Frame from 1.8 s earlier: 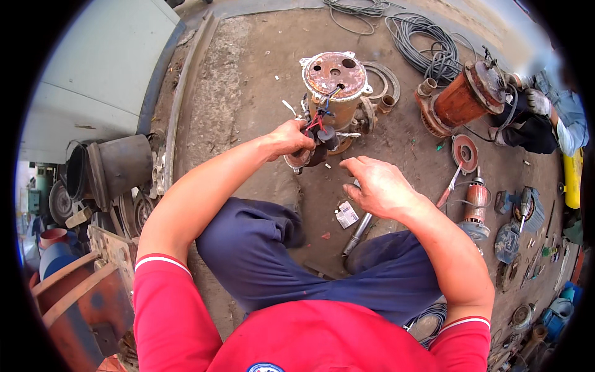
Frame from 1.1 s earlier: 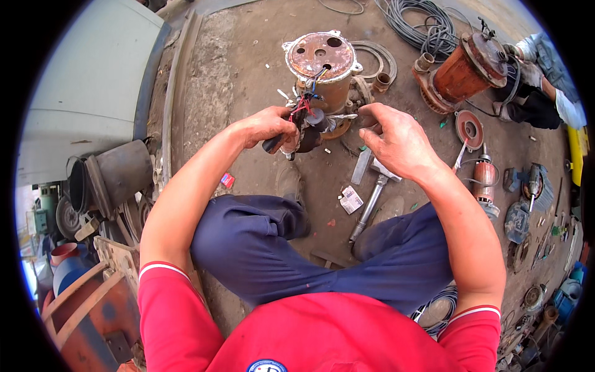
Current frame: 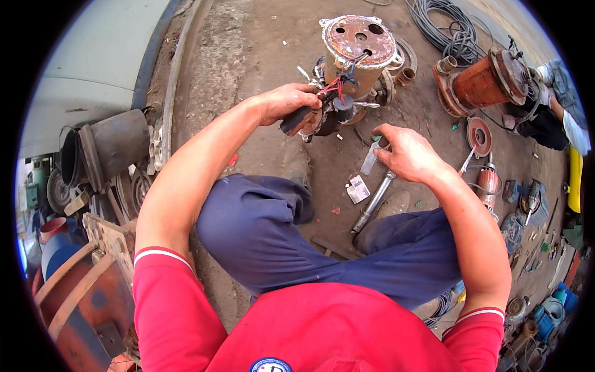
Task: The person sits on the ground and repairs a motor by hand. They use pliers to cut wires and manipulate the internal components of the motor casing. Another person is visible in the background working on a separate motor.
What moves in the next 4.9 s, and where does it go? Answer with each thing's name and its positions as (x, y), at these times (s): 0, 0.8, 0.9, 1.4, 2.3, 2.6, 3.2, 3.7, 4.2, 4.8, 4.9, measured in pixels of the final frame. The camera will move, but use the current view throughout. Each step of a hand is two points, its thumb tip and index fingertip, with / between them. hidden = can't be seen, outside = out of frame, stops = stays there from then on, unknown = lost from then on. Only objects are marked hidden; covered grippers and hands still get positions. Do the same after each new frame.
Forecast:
rusty motor end cap with rope tied on: (317, 122) (317, 122) (317, 122) (317, 122) (317, 122) (324, 124) (324, 125) (307, 116) stops
large metal scissors: hidden hidden hidden hidden hidden hidden hidden (451, 156) (364, 153) (346, 128) (348, 131)
black capacitors with red and blue wires: (320, 104) (324, 94) (324, 93) (340, 99) (355, 100) (348, 96) stops
left hand: (319, 104)/(323, 103) (296, 117)/(303, 101) (296, 110)/(302, 100) (326, 111)/(319, 111) (341, 110)/(337, 104) (308, 130)/(308, 111) (306, 148)/(306, 145) (285, 142)/(282, 133) (279, 138)/(279, 138) (280, 142)/(280, 140) (280, 143)/(279, 141)
right hand: (380, 151)/(381, 134) (404, 259)/(405, 255) (378, 281)/(377, 277) (406, 282)/(404, 284) (413, 277)/(415, 279) (419, 275)/(422, 277) (452, 257)/(458, 258) (443, 180)/(457, 160) (359, 170)/(379, 162) (345, 144)/(366, 147) (348, 147)/(369, 152)

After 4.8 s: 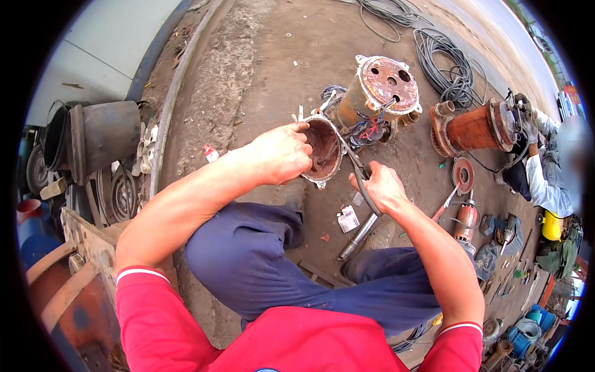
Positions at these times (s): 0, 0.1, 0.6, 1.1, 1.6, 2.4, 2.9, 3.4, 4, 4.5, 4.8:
rusty motor end cap with rope tied on: (319, 149) (319, 149) (296, 107) (258, 26) (131, 28) (323, 193) (366, 220) (374, 226) (382, 237) (377, 237) (374, 237)
large metal scissors: (355, 163) (357, 166) (347, 190) (398, 202) (427, 205) (459, 232) (424, 230) (428, 231) (441, 232) (437, 230) (438, 226)
left hand: (293, 168)/(292, 166) (292, 169)/(291, 167) (277, 129)/(276, 124) (258, 8)/(254, 15) (119, 8)/(120, 17) (328, 166)/(320, 168) (360, 253)/(363, 240) (368, 273)/(376, 262) (376, 222)/(365, 206) (363, 223)/(358, 206) (357, 225)/(357, 203)
right hand: (354, 178)/(370, 182) (356, 182)/(372, 187) (348, 206)/(363, 203) (383, 223)/(389, 221) (413, 224)/(412, 222) (441, 240)/(435, 235) (409, 234)/(401, 232) (406, 239)/(409, 230) (425, 238)/(420, 233) (421, 238)/(415, 230) (419, 241)/(417, 228)

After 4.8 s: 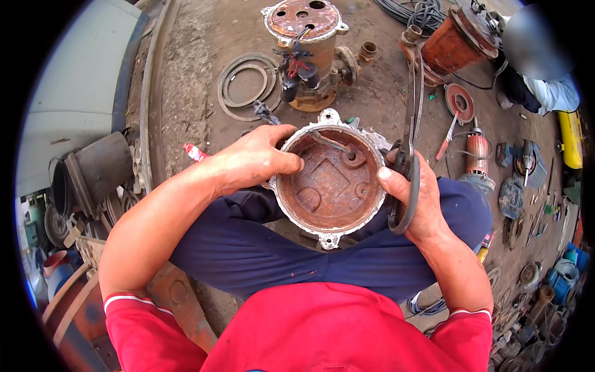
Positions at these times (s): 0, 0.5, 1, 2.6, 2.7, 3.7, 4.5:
rusty motor end cap with rope tied on: (329, 179) (327, 179) (330, 183) (334, 217) (334, 219) (332, 222) (132, 99)
large metal scissors: (410, 147) (409, 147) (406, 151) (381, 167) (380, 168) (380, 167) (416, 150)
left hand: (299, 168)/(306, 146) (293, 169)/(306, 151) (301, 172)/(306, 155) (318, 236)/(290, 195) (321, 238)/(290, 199) (323, 240)/(299, 210) (123, 136)/(109, 110)
right hand: (382, 169)/(389, 158) (377, 167)/(387, 156) (379, 170)/(387, 161) (369, 177)/(365, 176) (367, 183)/(366, 177) (361, 201)/(367, 176) (398, 165)/(392, 161)

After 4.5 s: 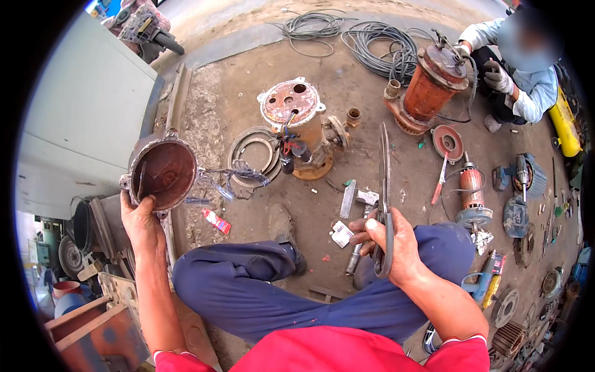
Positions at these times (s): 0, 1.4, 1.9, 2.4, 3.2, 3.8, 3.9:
rusty motor end cap with rope tied on: (163, 174) (255, 210) stops
large metal scissors: (386, 205) (371, 192) (390, 208) (405, 212) (389, 203) (379, 210) (380, 203)
black capacitors with red and blue wires: (293, 152) (292, 156) (292, 155) (293, 148) (304, 156) (306, 154) (309, 147)
left hand: (154, 200)/(142, 176) (273, 152)/(276, 149) (283, 156)/(285, 157) (263, 163)/(264, 153) (285, 158)/(288, 143) (295, 141)/(294, 137) (294, 130)/(296, 121)
right hand: (369, 221)/(369, 217) (352, 213)/(360, 209) (371, 234)/(377, 223) (385, 236)/(388, 224) (369, 231)/(377, 220) (361, 234)/(372, 221) (361, 228)/(372, 215)

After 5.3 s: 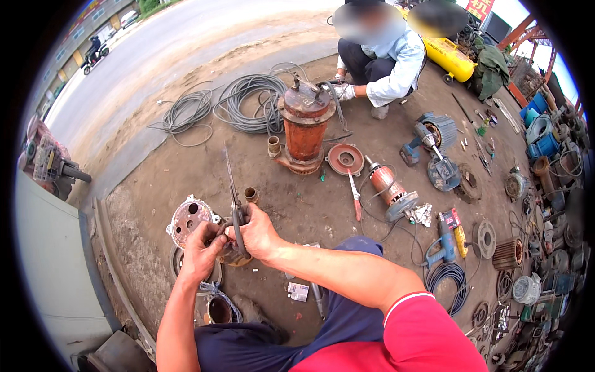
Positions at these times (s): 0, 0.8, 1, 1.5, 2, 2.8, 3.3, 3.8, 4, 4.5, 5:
large metal scissors: (236, 206) (242, 244) (241, 245) (240, 248) (242, 251) (246, 246) (234, 246) (231, 245) (232, 248) (226, 249) (236, 210)
black capacitors with red and blue wires: (228, 242) (222, 240) (223, 243) (217, 237) (220, 244) (228, 244) (217, 241) stops
left hand: (224, 239)/(221, 234) (215, 231)/(209, 229) (212, 231)/(206, 228) (205, 227)/(203, 221) (210, 234)/(207, 234) (217, 236)/(213, 232) (212, 235)/(209, 231) (209, 235)/(212, 230) (215, 240)/(214, 235) (214, 234)/(209, 229) (212, 223)/(210, 233)
right hand: (225, 229)/(232, 219) (248, 262)/(262, 253) (244, 263)/(256, 264) (238, 261)/(250, 268) (245, 267)/(254, 258) (254, 264)/(265, 252) (251, 264)/(259, 253) (250, 262)/(256, 253) (250, 262)/(256, 255) (239, 263)/(249, 261) (233, 223)/(243, 234)

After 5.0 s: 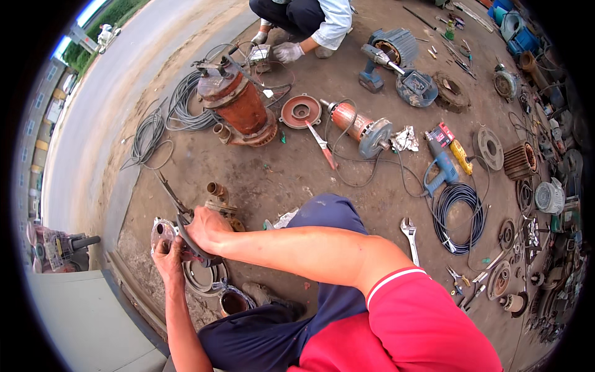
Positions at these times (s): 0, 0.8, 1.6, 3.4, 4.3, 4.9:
large metal scissors: (181, 219) (172, 212) (178, 220) (212, 187) (283, 151) (287, 144)
black capacitors with red and blue wires: (187, 252) hidden (187, 247) (198, 251) (209, 250) (210, 251)
left hand: (175, 236)/(178, 244) (175, 241)/(174, 234) (181, 254)/(172, 241) (196, 254)/(188, 256) (180, 260)/(177, 259) (182, 265)/(177, 267)
right hand: (181, 232)/(199, 236) (179, 225)/(193, 225) (186, 236)/(198, 229) (204, 205)/(208, 202) (286, 163)/(297, 160) (284, 151)/(289, 154)

